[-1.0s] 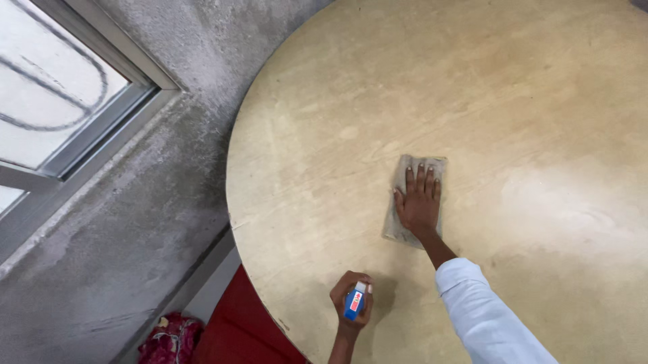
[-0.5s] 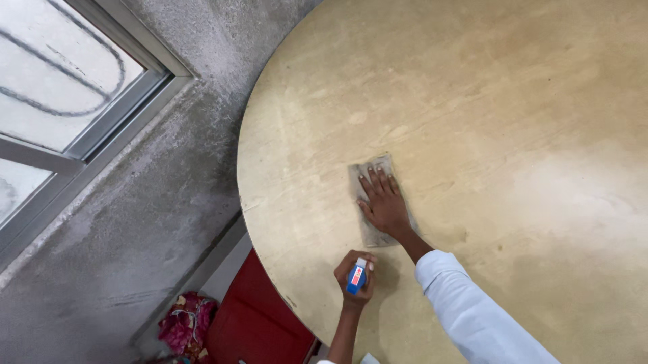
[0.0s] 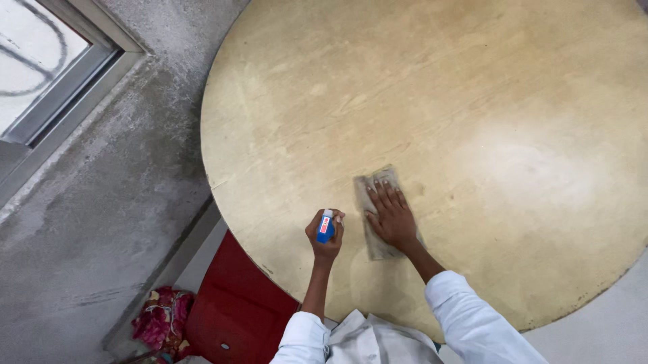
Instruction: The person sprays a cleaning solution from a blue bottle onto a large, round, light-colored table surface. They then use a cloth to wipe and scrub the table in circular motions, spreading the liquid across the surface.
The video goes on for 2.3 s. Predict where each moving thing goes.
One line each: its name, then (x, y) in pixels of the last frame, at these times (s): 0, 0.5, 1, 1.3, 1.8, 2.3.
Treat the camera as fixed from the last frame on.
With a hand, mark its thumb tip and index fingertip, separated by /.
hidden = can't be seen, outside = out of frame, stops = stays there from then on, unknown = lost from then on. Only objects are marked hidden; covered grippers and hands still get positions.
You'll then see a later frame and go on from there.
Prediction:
blue spray bottle: (325, 226) (324, 227) (331, 230) (335, 233) (336, 238) (335, 227)
folded grey cloth: (388, 212) (493, 296) (506, 194) (476, 151) (367, 130) (343, 178)
right hand: (368, 214)/(371, 187) (478, 275)/(507, 258) (491, 175)/(520, 163) (458, 135)/(484, 120) (351, 128)/(358, 103) (327, 189)/(321, 166)

